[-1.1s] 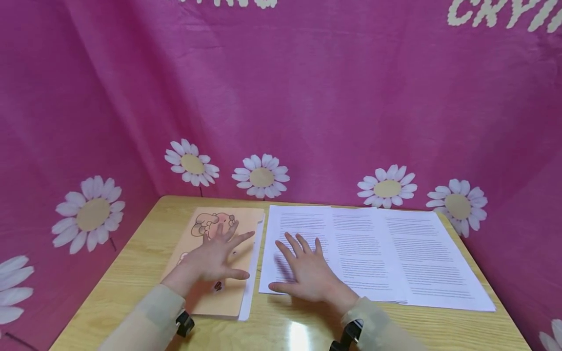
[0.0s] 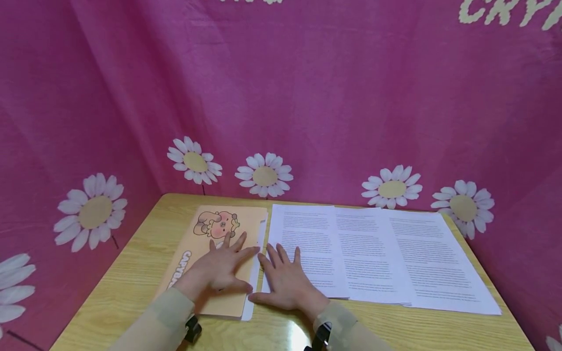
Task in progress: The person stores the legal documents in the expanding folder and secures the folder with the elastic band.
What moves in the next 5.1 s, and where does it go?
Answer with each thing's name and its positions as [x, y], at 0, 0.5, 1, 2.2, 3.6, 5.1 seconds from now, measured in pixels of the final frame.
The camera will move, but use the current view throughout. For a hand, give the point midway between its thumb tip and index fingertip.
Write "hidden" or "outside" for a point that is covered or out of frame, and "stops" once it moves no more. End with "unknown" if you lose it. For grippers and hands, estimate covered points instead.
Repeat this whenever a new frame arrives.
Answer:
peach cartoon expanding folder: [218, 259] [217, 259] [217, 256] [216, 256] [206, 252] [211, 252]
left hand: [262, 262] [261, 260] [260, 256] [245, 237] [208, 220] [213, 222]

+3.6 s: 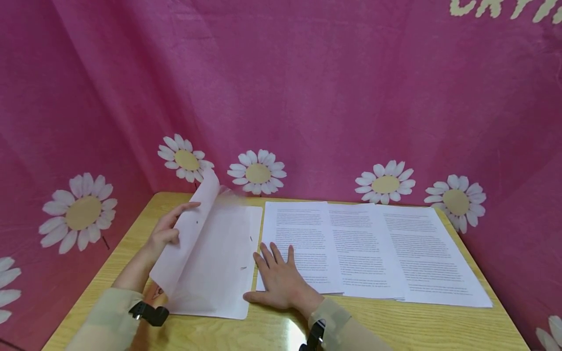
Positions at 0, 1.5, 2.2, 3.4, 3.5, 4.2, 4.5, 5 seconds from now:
stack of printed documents: [299, 246] [299, 246] [300, 247] [301, 249] [302, 249] [309, 241] [308, 231] [304, 220]
right hand: [255, 268] [322, 231] [325, 241] [330, 234] [330, 234] [337, 223] [338, 214] [335, 205]

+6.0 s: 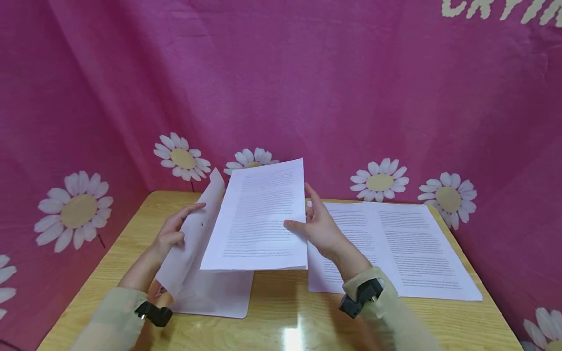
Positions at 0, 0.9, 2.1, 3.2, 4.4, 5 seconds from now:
stack of printed documents: [261, 216] [252, 237] [244, 237] [232, 239] stops
right hand: [298, 201] [287, 217] [281, 216] [262, 220] [265, 223] [258, 227]

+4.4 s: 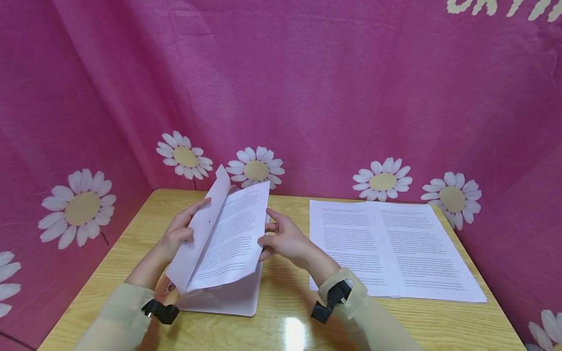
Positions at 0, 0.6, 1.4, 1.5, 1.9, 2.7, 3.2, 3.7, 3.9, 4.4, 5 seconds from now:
stack of printed documents: [232, 238] [229, 239] [227, 239] stops
right hand: [266, 222] [260, 226] [255, 224] [254, 224] [249, 226] [246, 229] [244, 229] [280, 222] [302, 220] [353, 221] [374, 230]

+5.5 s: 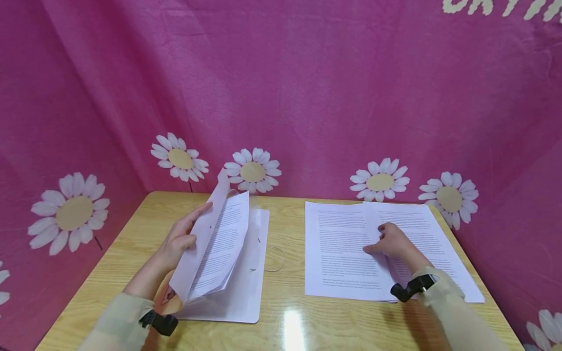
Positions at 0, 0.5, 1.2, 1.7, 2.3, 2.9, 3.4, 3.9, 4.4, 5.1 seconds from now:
stack of printed documents: [346, 250] [346, 248] [344, 249] [340, 248] [316, 229] [291, 236] [294, 237] [291, 237] [293, 233] [296, 238]
right hand: [372, 236] [373, 235] [370, 229] [368, 225] [352, 210] [326, 214] [330, 215] [325, 215] [327, 209] [327, 214]

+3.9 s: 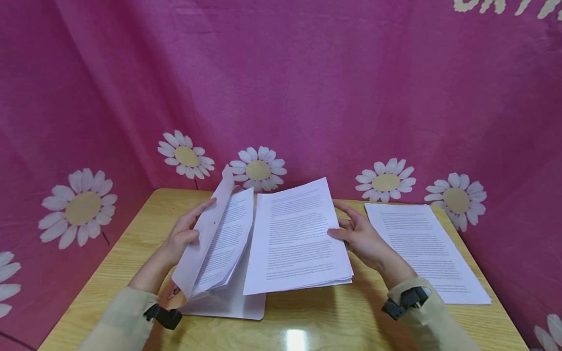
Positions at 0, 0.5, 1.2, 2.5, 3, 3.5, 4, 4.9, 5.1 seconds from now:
stack of printed documents: [297, 236] [298, 232] [301, 237] [275, 241] [271, 238] [264, 246] [262, 246] [258, 247] [256, 248]
right hand: [330, 214] [332, 209] [332, 214] [310, 216] [305, 217] [296, 230] [292, 231] [281, 231] [277, 232]

